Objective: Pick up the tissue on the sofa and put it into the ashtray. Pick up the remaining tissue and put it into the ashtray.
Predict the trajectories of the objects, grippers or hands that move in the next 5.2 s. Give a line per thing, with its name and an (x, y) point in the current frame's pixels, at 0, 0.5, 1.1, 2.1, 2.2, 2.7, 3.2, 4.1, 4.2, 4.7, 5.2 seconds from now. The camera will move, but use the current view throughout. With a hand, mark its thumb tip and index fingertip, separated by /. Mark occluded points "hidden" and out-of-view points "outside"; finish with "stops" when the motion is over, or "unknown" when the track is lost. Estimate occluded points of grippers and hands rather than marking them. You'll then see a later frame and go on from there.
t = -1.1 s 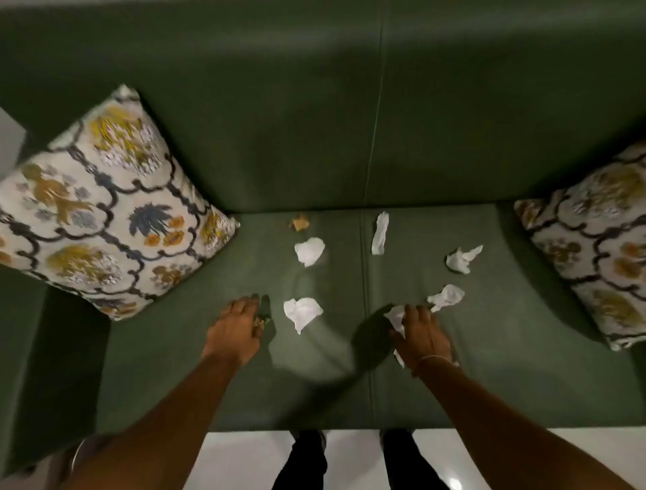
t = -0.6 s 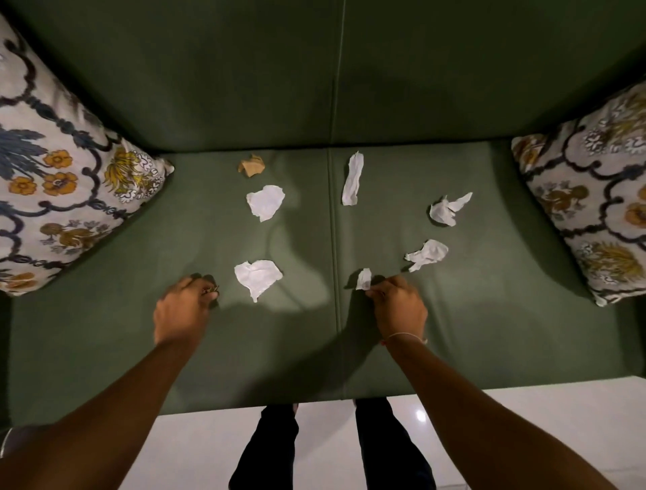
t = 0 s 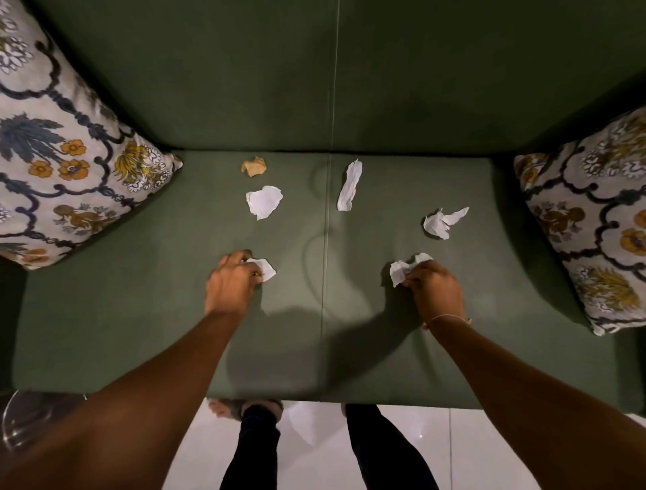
small dark brown scrap: (186, 295) (170, 307) hidden hidden hidden hidden hidden hidden hidden hidden hidden
wide white tissue piece: (260, 270) (183, 305) outside hidden hidden hidden hidden hidden hidden hidden hidden
folded white tissue piece: (398, 273) (362, 273) (11, 423) hidden hidden hidden hidden hidden hidden hidden hidden
rounded white tissue piece: (263, 202) (263, 202) (263, 202) (263, 202) (263, 202) (263, 202) (273, 201) (261, 190) (261, 198) (241, 247) (74, 394)
crumpled white tissue: (420, 261) (420, 261) (420, 261) (420, 261) (420, 261) (420, 261) (403, 261) (392, 224) (364, 209) (347, 208) (145, 353)
twisted white tissue with pointed tip: (442, 222) (442, 222) (442, 222) (442, 222) (442, 222) (442, 222) (442, 222) (398, 233) (375, 203) (262, 286) (141, 375)
long white tissue strip: (349, 185) (349, 185) (349, 185) (349, 185) (349, 185) (349, 185) (349, 185) (349, 185) (349, 185) (349, 189) (141, 330)
tan crumpled paper scrap: (253, 167) (253, 167) (253, 167) (253, 167) (253, 167) (253, 167) (253, 167) (259, 180) (258, 187) hidden hidden
left hand: (256, 281)/(257, 278) (176, 308)/(177, 302) outside outside outside/(8, 426) (190, 285)/(202, 268) (269, 213)/(272, 197) (254, 189)/(262, 183) (254, 196)/(261, 189) (236, 248)/(241, 235) (67, 391)/(71, 390)
right hand: (410, 284)/(407, 280) (373, 279)/(367, 278) (19, 427)/(24, 428) (58, 417)/(57, 409) (86, 400)/(82, 392) (318, 293)/(311, 281) (404, 272)/(409, 253) (395, 220)/(392, 203) (369, 210)/(367, 174) (353, 212)/(349, 205) (127, 361)/(137, 359)

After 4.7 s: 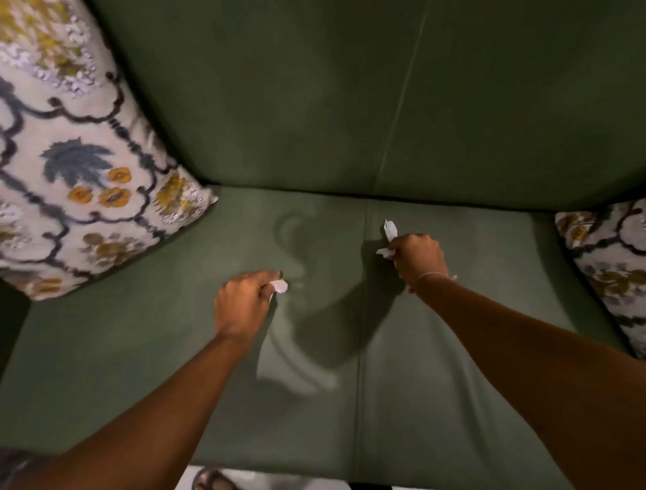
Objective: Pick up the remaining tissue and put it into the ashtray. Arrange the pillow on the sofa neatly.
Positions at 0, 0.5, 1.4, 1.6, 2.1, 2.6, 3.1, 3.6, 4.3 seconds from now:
rounded white tissue piece: (278, 287) (64, 455) outside outside hidden hidden hidden hidden hidden
crumpled white tissue: (386, 253) (102, 429) outside outside hidden hidden hidden hidden hidden
twisted white tissue with pointed tip: (295, 335) (138, 439) hidden hidden hidden hidden hidden hidden hidden
long white tissue strip: (391, 233) (152, 377) (13, 461) outside hidden hidden hidden hidden hidden
floral patterned pillow: (76, 152) (76, 152) (76, 152) (76, 152) (76, 152) (90, 167) (235, 161) (197, 183) (197, 183)
floral patterned pillow: (611, 263) (611, 263) (611, 263) (611, 263) (611, 263) (611, 263) (611, 263) (611, 263) outside
left hand: (273, 287)/(279, 274) (57, 450)/(62, 450) outside outside outside outside (84, 189)/(89, 154) (215, 240)/(223, 242) outside
right hand: (396, 257)/(391, 249) (133, 415)/(144, 412) (35, 478)/(49, 454) (17, 486)/(20, 471) (62, 294)/(68, 259) (122, 183)/(127, 150) (233, 197)/(272, 165) (348, 240)/(378, 207) outside

